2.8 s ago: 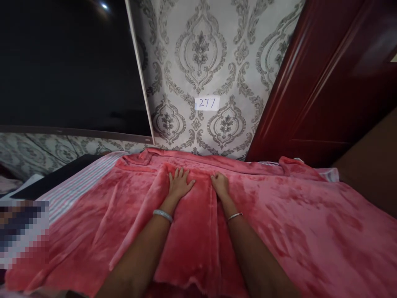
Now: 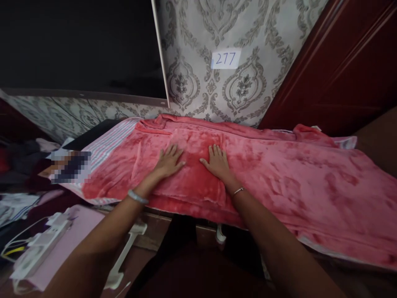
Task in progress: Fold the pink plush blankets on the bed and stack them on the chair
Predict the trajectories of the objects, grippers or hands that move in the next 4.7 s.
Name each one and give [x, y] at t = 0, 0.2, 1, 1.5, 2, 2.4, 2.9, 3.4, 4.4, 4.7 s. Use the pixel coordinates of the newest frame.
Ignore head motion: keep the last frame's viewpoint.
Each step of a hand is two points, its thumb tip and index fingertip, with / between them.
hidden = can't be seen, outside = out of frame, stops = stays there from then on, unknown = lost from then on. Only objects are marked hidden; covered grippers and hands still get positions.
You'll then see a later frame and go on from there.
left hand: [185, 161]/[184, 148] [181, 167]/[181, 153] [182, 166]/[179, 152] [181, 166]/[178, 152] [181, 167]/[178, 152] [192, 157]/[194, 147] [202, 161]/[204, 151] [182, 155]/[176, 146] [204, 143]/[205, 135] [206, 146]/[206, 139]
right hand: [200, 159]/[210, 147] [200, 157]/[210, 146] [200, 188]/[211, 170] [201, 186]/[211, 168] [202, 162]/[213, 150] [202, 162]/[213, 151] [203, 164]/[212, 152] [203, 164]/[212, 152] [211, 148]/[213, 142] [211, 149]/[213, 142]

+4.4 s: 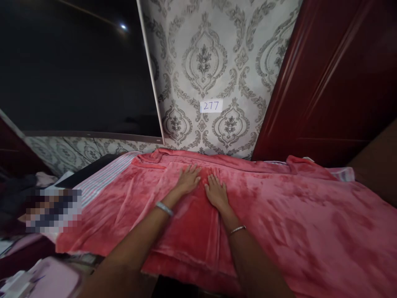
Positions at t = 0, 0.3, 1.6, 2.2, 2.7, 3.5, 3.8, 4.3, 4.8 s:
left hand: [198, 179]/[199, 170] [201, 181]/[201, 174] [205, 178]/[205, 171] [176, 171]/[174, 167] [189, 195]/[188, 181] [194, 223]/[198, 203] [179, 222]/[180, 204] [159, 226]/[160, 209] [163, 215]/[167, 201]
right hand: [206, 184]/[208, 177] [206, 185]/[208, 177] [208, 178]/[211, 172] [207, 178]/[210, 172] [208, 177]/[211, 171] [190, 219]/[199, 202] [188, 221]/[199, 202] [187, 222]/[197, 203] [209, 249]/[206, 226]

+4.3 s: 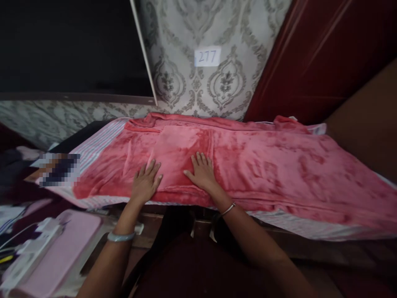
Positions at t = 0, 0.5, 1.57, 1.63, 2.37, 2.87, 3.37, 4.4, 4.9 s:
pink plush blanket: [226, 162] [221, 163] [224, 156] [223, 156] [219, 158] [216, 156] [212, 160] [214, 161] [215, 161]
left hand: [160, 175]/[159, 164] [163, 167]/[164, 157] [209, 161]/[211, 152] [209, 161]/[211, 152] [207, 163]/[210, 154] [208, 164]/[211, 154] [210, 166]/[213, 156] [231, 170]/[228, 150] [225, 171]/[223, 154]
right hand: [184, 170]/[192, 157] [203, 184]/[201, 171] [395, 208]/outside [395, 207]/outside unknown

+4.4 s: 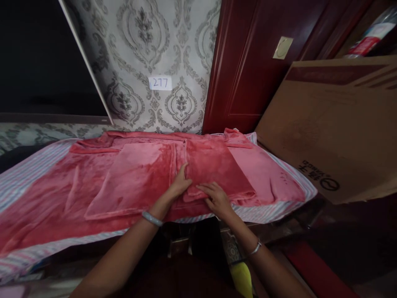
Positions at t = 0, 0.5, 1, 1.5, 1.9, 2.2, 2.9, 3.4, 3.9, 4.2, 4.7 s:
left hand: [193, 181]/[189, 162] [188, 183]/[186, 167] [188, 185]/[184, 167] [187, 150]/[181, 144] [186, 144]/[184, 137] [190, 143]/[187, 135] [199, 150]/[196, 145] [198, 170]/[198, 159] [202, 173]/[200, 160] [203, 183]/[200, 169] [200, 183]/[199, 170]
right hand: [205, 196]/[195, 186] [207, 183]/[206, 170] [195, 169]/[194, 158] [186, 180]/[185, 167] unknown

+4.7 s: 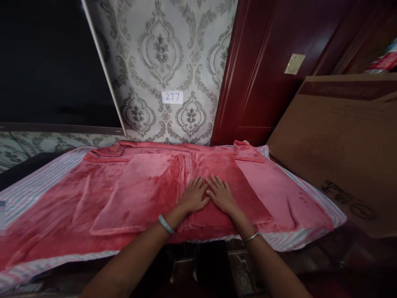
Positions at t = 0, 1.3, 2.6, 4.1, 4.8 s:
left hand: [209, 199]/[209, 184] [187, 195]/[181, 182] [184, 196]/[184, 183] [205, 168]/[200, 159] [182, 162]/[180, 157]
right hand: [209, 189]/[208, 178] [208, 193]/[206, 182] [186, 212]/[187, 197] [195, 212]/[192, 195] [196, 211]/[193, 195]

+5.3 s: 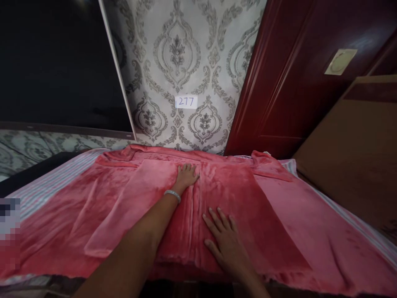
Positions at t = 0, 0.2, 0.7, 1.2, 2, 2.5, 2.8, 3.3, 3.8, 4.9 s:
pink plush blanket: [196, 209] [197, 210] [199, 206] [197, 207] [193, 212] [195, 213] [197, 212] [238, 209] [243, 214] [192, 213]
left hand: [198, 175]/[195, 167] [199, 175]/[196, 166] [201, 202]/[197, 186] [173, 197]/[172, 183] [114, 214]/[116, 201] [134, 215]/[140, 202] [139, 221]/[141, 205] [184, 219]/[181, 204] [199, 217]/[195, 204] [143, 185]/[143, 180]

